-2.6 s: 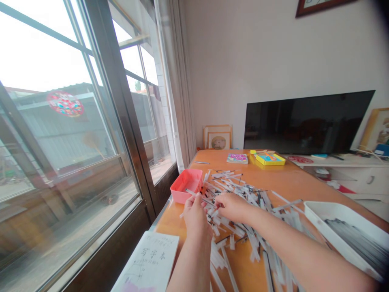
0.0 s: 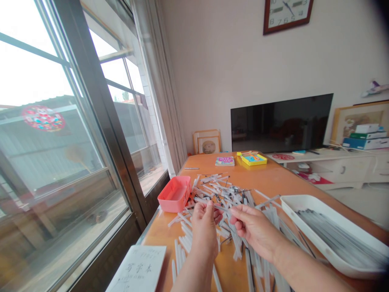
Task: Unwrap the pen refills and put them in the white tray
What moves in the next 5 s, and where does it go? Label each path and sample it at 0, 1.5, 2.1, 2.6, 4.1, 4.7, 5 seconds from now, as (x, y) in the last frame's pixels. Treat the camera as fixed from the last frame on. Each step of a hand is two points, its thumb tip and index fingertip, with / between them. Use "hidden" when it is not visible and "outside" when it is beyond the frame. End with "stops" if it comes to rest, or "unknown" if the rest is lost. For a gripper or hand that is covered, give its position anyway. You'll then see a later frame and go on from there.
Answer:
translucent pen barrel with dark tip: (214, 205) (218, 202) (235, 210) (234, 204) hidden hidden hidden
left hand: (211, 201)/(212, 208) (217, 202)/(216, 204) (239, 219)/(238, 205) (234, 208)/(235, 206) (184, 200)/(182, 199) (177, 202)/(174, 202) (177, 203)/(174, 202)
right hand: (232, 209)/(233, 216) (235, 204)/(236, 214) (238, 203)/(237, 206) (242, 203)/(243, 214) (272, 220)/(276, 226) (216, 214)/(215, 215) (215, 214)/(214, 214)

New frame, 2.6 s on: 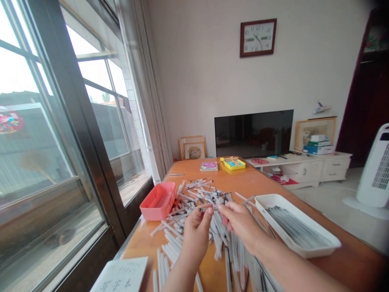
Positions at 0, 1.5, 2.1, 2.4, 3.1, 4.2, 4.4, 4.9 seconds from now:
translucent pen barrel: hidden hidden hidden hidden (196, 216) (206, 213) (204, 212) (212, 225)
black ink pen refill: hidden hidden hidden hidden (217, 195) (231, 187) (227, 187) (224, 189)
left hand: (213, 210)/(215, 208) (168, 207)/(166, 206) (160, 210)/(158, 209) (160, 210)/(158, 209) (205, 227)/(205, 223) (213, 214)/(215, 208) (208, 209)/(209, 205) (218, 219)/(223, 217)
right hand: (221, 205)/(222, 215) (246, 219)/(250, 223) (199, 218)/(198, 220) (199, 218)/(198, 218) (216, 197)/(217, 194) (230, 189)/(232, 188) (227, 187)/(228, 186) (223, 187)/(225, 186)

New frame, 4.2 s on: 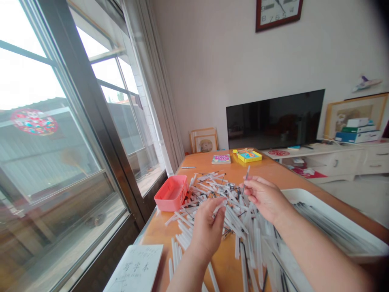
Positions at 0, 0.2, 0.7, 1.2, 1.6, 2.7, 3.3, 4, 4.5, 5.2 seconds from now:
translucent pen barrel: (218, 208) (215, 206) (225, 220) (223, 218) (216, 218) (191, 211) (195, 211) (213, 214) stops
black ink pen refill: (245, 181) (241, 181) (237, 182) (228, 192) hidden hidden hidden hidden hidden hidden
left hand: (225, 208)/(228, 203) (220, 204)/(221, 199) (231, 214)/(236, 212) (229, 214)/(234, 213) (221, 209)/(225, 206) (193, 202)/(195, 197) (198, 204)/(201, 198) (217, 208)/(224, 215) (218, 209)/(225, 212) (219, 210)/(225, 218)
right hand: (245, 182)/(247, 181) (240, 181)/(242, 180) (237, 181)/(239, 179) (229, 194)/(229, 191) (234, 193)/(230, 188) (216, 215)/(216, 218) (214, 206)/(214, 207) (222, 198)/(222, 198) (221, 201)/(220, 202) (224, 203)/(221, 204)

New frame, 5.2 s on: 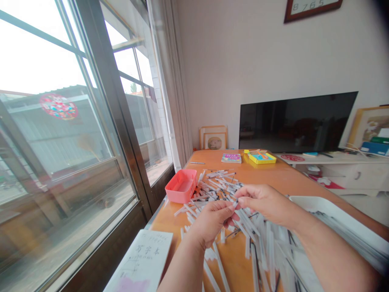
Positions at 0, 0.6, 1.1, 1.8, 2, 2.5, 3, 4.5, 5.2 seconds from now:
translucent pen barrel: (230, 212) (231, 213) (231, 213) (232, 214) (233, 213) (232, 214) (231, 213) (210, 197) (205, 196)
left hand: (236, 207)/(240, 216) (239, 209)/(241, 220) (240, 209)/(241, 220) (244, 210)/(242, 222) (243, 209)/(243, 220) (243, 211)/(241, 219) (240, 207)/(241, 219) (215, 193)/(213, 197) (211, 194)/(209, 197)
right hand: (240, 200)/(236, 201) (236, 199)/(244, 208) (237, 200)/(243, 207) (237, 199)/(246, 210) (236, 194)/(246, 209) (237, 198)/(247, 209) (238, 200)/(241, 206) (234, 212)/(233, 216) (230, 220)/(233, 224)

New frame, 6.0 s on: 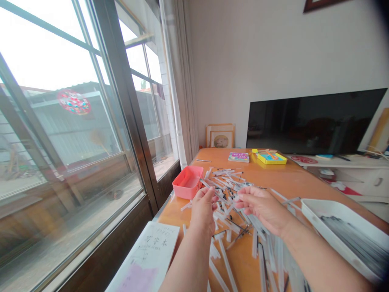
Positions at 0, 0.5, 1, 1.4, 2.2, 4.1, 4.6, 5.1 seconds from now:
left hand: (215, 187)/(212, 191) (211, 185)/(208, 191) (217, 186)/(212, 192) (221, 187)/(216, 192) (218, 184)/(216, 192) (248, 199)/(240, 206) (229, 191)/(224, 198) (216, 188)/(213, 193)

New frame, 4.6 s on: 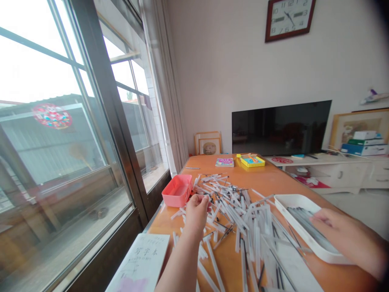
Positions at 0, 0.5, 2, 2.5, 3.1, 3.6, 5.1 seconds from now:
translucent pen barrel: hidden hidden (216, 201) (201, 195) (202, 197) (213, 203) (215, 201)
black ink pen refill: hidden hidden hidden hidden (217, 211) (231, 186) (227, 191)
left hand: (210, 195)/(207, 202) (200, 194)/(198, 198) (217, 211)/(221, 206) (209, 202)/(209, 201) (209, 203)/(208, 199) (220, 211)/(220, 206) (223, 209)/(223, 207)

